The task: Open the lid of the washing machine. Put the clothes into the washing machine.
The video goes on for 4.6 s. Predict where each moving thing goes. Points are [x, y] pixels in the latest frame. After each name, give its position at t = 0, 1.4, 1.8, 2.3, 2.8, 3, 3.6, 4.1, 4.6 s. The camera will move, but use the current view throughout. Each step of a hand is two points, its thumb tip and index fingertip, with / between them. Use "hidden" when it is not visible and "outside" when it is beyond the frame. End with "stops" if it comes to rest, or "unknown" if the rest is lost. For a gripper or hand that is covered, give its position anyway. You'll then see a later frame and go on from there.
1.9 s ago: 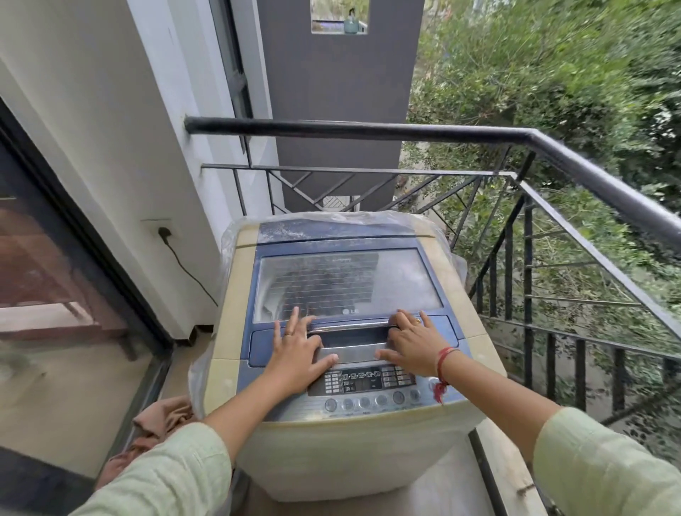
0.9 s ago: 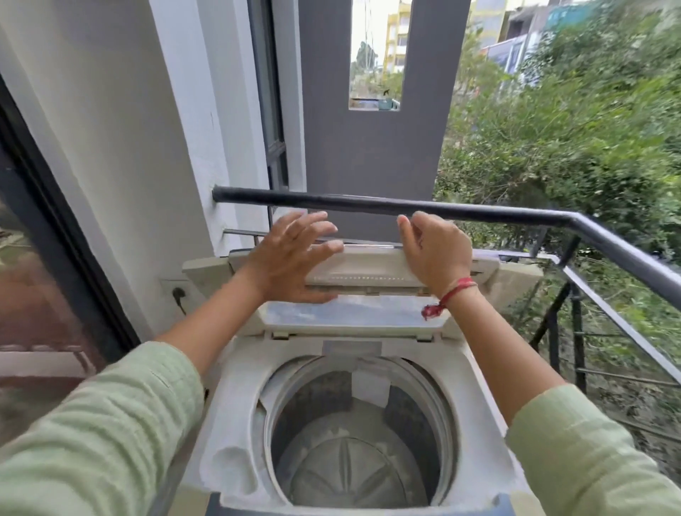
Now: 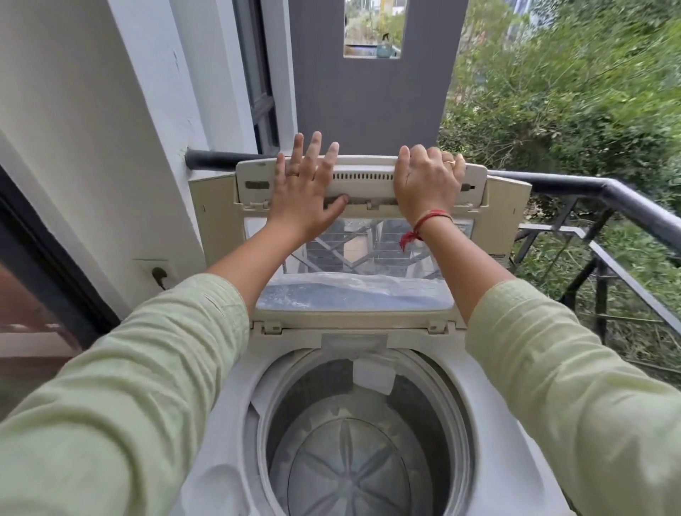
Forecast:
left hand: [346, 198]/[331, 146] [309, 262]/[295, 204] [180, 481]/[139, 430] outside outside outside outside outside outside
right hand: [409, 150]/[411, 167] [364, 242]/[391, 187] [280, 434]/[287, 380] outside outside outside outside [130, 465]/[127, 454] [75, 433]/[79, 429]

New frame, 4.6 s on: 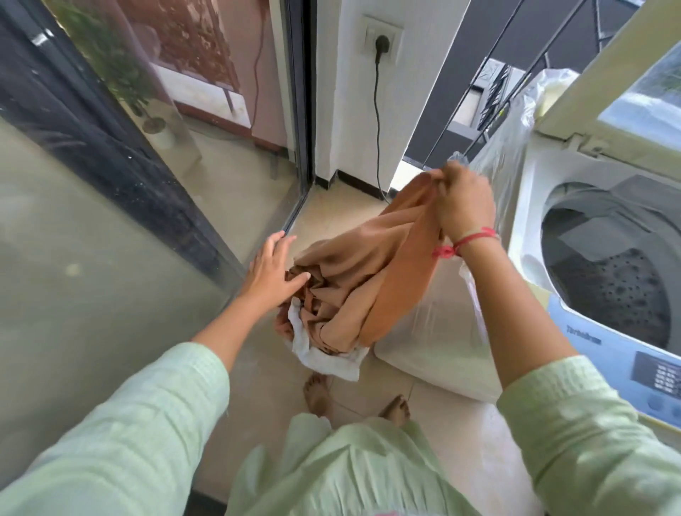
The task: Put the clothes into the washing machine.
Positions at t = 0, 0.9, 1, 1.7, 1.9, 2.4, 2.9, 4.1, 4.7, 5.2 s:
large peach-brown cloth: [362, 277] [420, 212] [418, 206] [402, 261] [392, 258] [344, 256] [397, 197] [388, 242] [461, 206] [378, 234]
left hand: [306, 273]/[292, 237] [392, 186]/[358, 121] [396, 163]/[381, 111] [455, 129]/[452, 140] [395, 75]/[395, 101] [315, 45]/[307, 76] [330, 161]/[318, 137] [344, 216]/[358, 177] outside outside
right hand: [452, 179]/[440, 178] outside outside [570, 26]/[577, 42] [513, 112]/[551, 93] [392, 231]/[385, 232] outside [549, 3]/outside outside [399, 204]/[439, 100]

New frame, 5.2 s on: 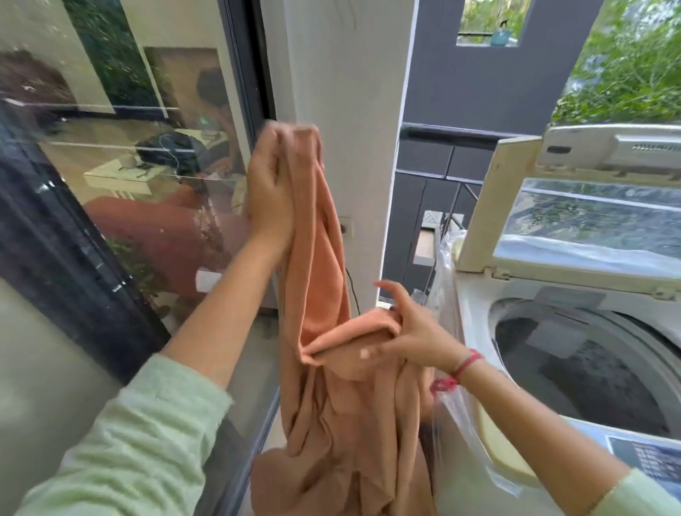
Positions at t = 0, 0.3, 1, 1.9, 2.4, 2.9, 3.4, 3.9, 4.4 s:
large peach-brown cloth: [346, 372] [335, 400] [393, 336] [444, 336] [559, 308] [556, 353] [508, 376] [536, 320] [536, 374]
left hand: [309, 149]/[315, 169] [331, 239]/[328, 245] [306, 205]/[309, 218] [405, 273]/[394, 251] [555, 353]/[520, 292] [509, 370]/[521, 366] [488, 320]/[464, 307] [497, 282]/[461, 254] [534, 325]/[533, 316]
right hand: [360, 347]/[369, 278] [342, 296]/[335, 299] [538, 216]/[532, 204] [523, 221]/[506, 217] unknown

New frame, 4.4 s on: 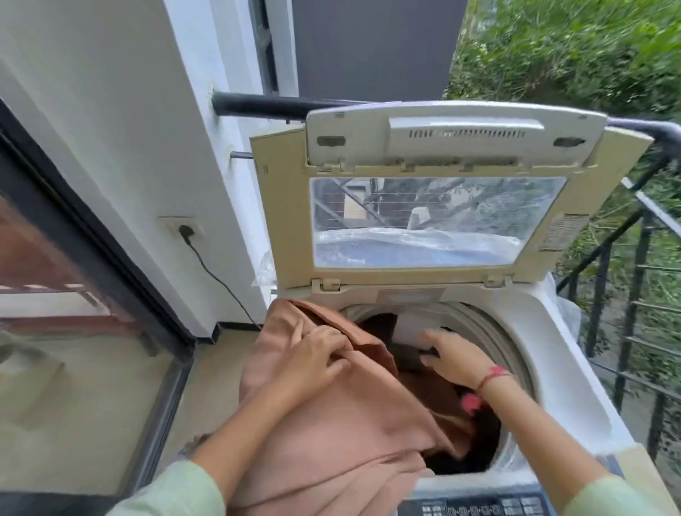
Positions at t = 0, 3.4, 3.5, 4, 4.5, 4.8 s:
large peach-brown cloth: [340, 420] [295, 386] [283, 384] [313, 356] [404, 416] [413, 406]
left hand: [344, 356]/[346, 343] [249, 377]/[220, 325] [209, 359]/[210, 357] [324, 327]/[312, 315] [381, 446]/[364, 438] [383, 371]/[374, 355]
right hand: [413, 346]/[411, 326] [296, 368]/[311, 301] [258, 387]/[285, 308] [380, 353]/[377, 341] [465, 408]/[452, 396] [439, 390]/[421, 377]

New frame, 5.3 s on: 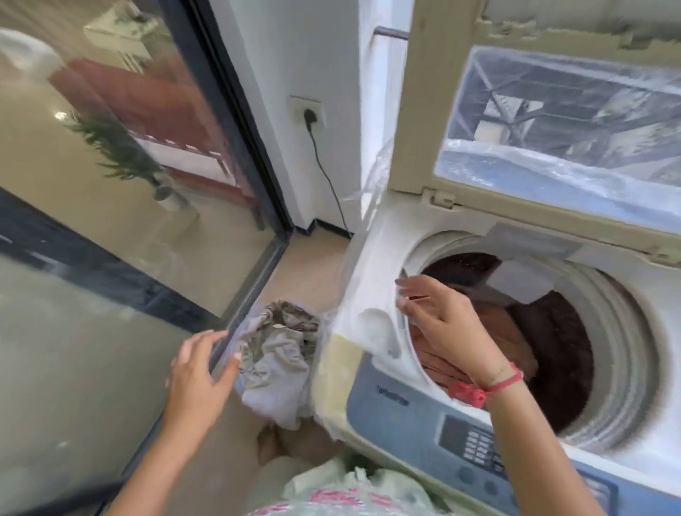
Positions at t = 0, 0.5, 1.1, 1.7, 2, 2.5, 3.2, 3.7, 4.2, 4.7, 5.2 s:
white towel: [279, 381] [279, 381] [263, 367] [244, 365] [222, 339] [233, 263] [425, 303] [556, 262] [538, 334] [576, 333] [521, 294]
left hand: [237, 353]/[228, 337] [161, 393]/[160, 376] [209, 402]/[212, 386] [223, 372]/[225, 360] [224, 338]/[221, 284] [198, 140]/[212, 129] [421, 143]/[451, 124] [436, 102]/[444, 101] [409, 274]/[430, 239] [556, 259]/[507, 233] [459, 197]/[482, 177]
right hand: [398, 301]/[393, 284] [221, 374]/[226, 365] [280, 382]/[283, 383] [264, 357]/[268, 356] [203, 335]/[207, 331] [262, 267]/[309, 223] [515, 308]/[476, 282] outside [647, 349]/[628, 277] [627, 351]/[629, 316] [663, 267]/[642, 246]

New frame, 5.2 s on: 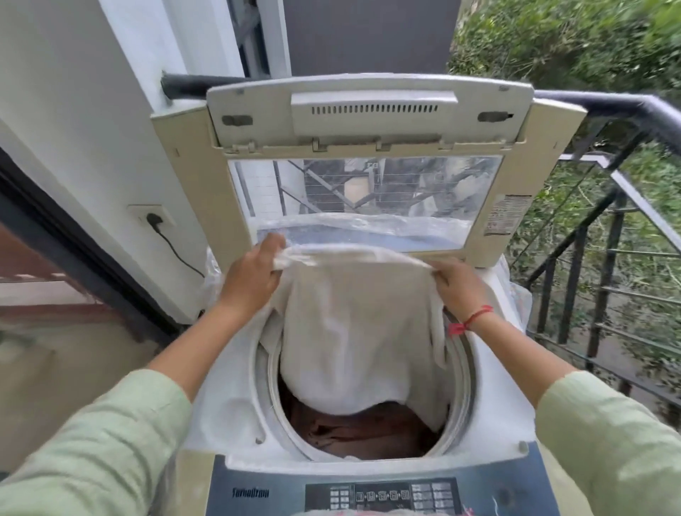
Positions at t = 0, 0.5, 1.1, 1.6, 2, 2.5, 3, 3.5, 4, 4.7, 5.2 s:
white towel: [360, 330] [371, 403] [354, 396] [354, 396] [354, 396] [354, 396] [354, 396] [354, 396] [354, 396] [354, 396] hidden
olive-grey garment: [160, 463] [160, 463] [160, 463] [160, 463] [160, 463] [160, 463] [136, 465] [136, 467] [48, 491] outside outside
left hand: [274, 268]/[284, 248] [322, 444]/[308, 431] [244, 366]/[234, 346] outside outside outside outside/[98, 510] [134, 473]/[123, 459] [36, 471]/[42, 471] [15, 495]/[34, 475] outside/[91, 424]
right hand: [438, 275]/[423, 264] [421, 442]/[423, 436] [327, 348]/[320, 337] [38, 478]/[36, 470] [126, 463]/[122, 458] [203, 480]/[186, 447] [189, 442]/[191, 439] [195, 464]/[197, 456] outside/[130, 474] [88, 450]/[84, 447] [8, 397]/outside

